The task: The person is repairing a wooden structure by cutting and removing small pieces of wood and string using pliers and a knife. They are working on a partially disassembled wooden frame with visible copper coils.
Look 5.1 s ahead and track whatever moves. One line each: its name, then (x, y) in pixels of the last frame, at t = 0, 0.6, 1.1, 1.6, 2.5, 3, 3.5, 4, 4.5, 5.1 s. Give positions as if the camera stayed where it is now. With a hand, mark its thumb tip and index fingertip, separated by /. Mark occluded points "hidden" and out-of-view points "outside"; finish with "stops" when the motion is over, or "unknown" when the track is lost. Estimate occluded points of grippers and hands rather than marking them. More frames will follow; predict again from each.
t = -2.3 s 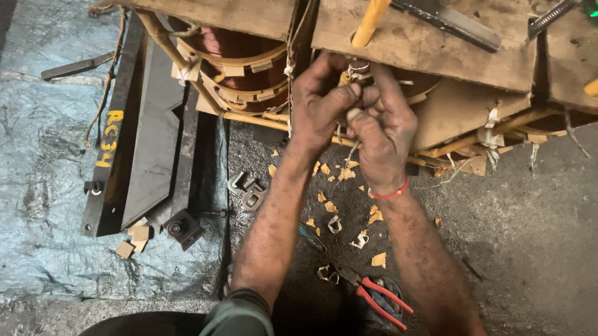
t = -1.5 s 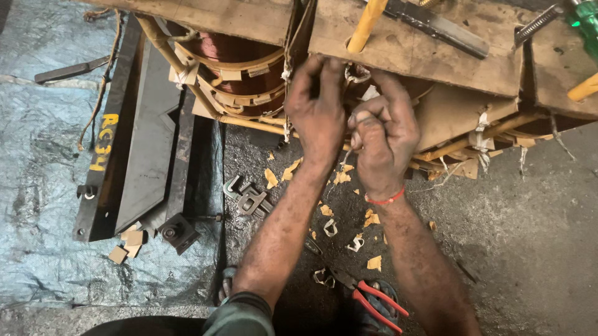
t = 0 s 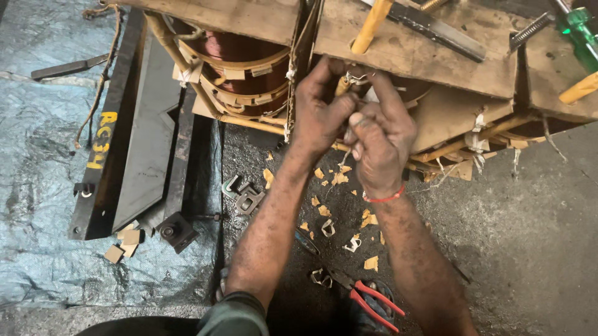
thin pale tying wire: (347, 155) (345, 150) (345, 150) (348, 146) (346, 150) (340, 97) (343, 152) (353, 93) (355, 140) (361, 84)
left hand: (354, 94)/(354, 72) (353, 87)/(336, 60) (334, 59)/(333, 54) (358, 90)/(359, 72) (349, 90)/(352, 69) (339, 75)/(341, 63) (346, 85)/(349, 63) (349, 82)/(346, 64) (345, 76)/(347, 63) (356, 90)/(349, 64)
right hand: (361, 118)/(369, 71) (361, 114)/(372, 71) (359, 113)/(365, 71) (371, 91)/(372, 68) (372, 93)/(366, 72) (345, 118)/(345, 100) (377, 90)/(366, 77) (354, 108)/(356, 94) (378, 93)/(376, 76) (364, 95)/(365, 84)

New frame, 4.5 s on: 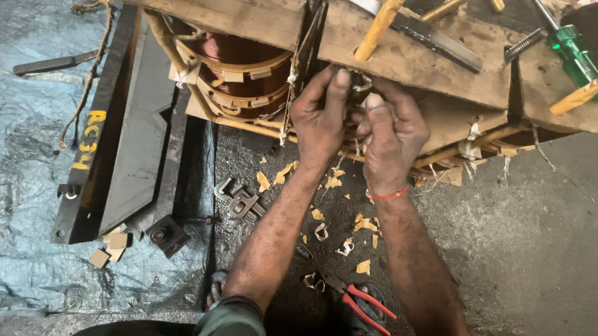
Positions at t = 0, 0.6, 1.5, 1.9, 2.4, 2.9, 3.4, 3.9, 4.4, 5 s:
thin pale tying wire: (353, 147) (361, 93) (357, 146) (351, 111) (357, 149) (358, 151) (344, 165) (350, 154) hidden hidden
left hand: (346, 84)/(348, 72) (356, 99)/(350, 74) (350, 103)/(354, 82) (354, 101)/(349, 78) (344, 69)/(346, 62) (367, 104)/(366, 80) (330, 73)/(337, 64) (330, 71)/(340, 62) (351, 83)/(356, 72) (347, 167)/(343, 151)
right hand: (377, 103)/(375, 86) (364, 104)/(365, 93) (374, 102)/(371, 87) (351, 125)/(352, 114) (388, 100)/(378, 88) (381, 90)/(377, 83) (361, 118)/(367, 89) (371, 97)/(371, 98) (372, 114)/(372, 102) (379, 213)/(371, 191)

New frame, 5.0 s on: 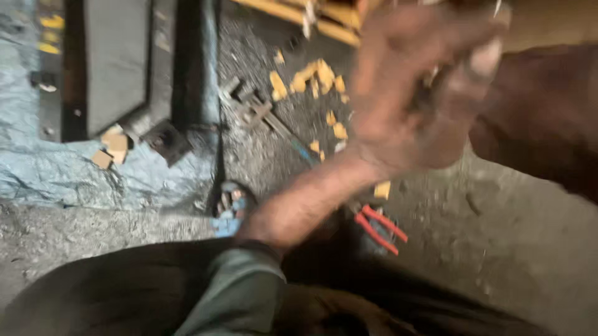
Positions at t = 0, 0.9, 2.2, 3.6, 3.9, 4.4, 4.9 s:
red-handled pliers: (368, 219) (394, 223) hidden (127, 146) stops
pointed knife with dark metal handle: hidden hidden hidden (375, 44) (409, 15) (391, 5) outside
left hand: (465, 44)/(472, 8) (336, 136)/(323, 124) unknown
right hand: (460, 130)/(465, 95) (407, 236)/(412, 232) (460, 125)/(480, 95) (371, 88)/(388, 51) (427, 75)/(428, 27) (428, 42)/(404, 1) (430, 40)/outside

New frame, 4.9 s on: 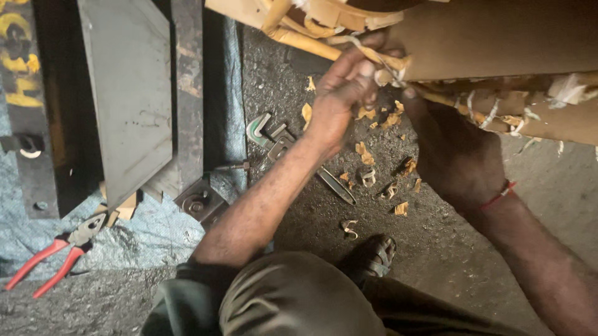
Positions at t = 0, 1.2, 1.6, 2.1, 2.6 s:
pointed knife with dark metal handle: (400, 82) (384, 65) (391, 77) (376, 67) (375, 79)
left hand: (367, 76)/(375, 48) (378, 78)/(387, 50) (383, 79)/(390, 50) (374, 97)/(389, 56) (373, 103)/(392, 63)
right hand: (428, 125)/(408, 90) (444, 113)/(401, 78) (443, 121)/(388, 67) (432, 124)/(400, 82) (419, 114)/(385, 84)

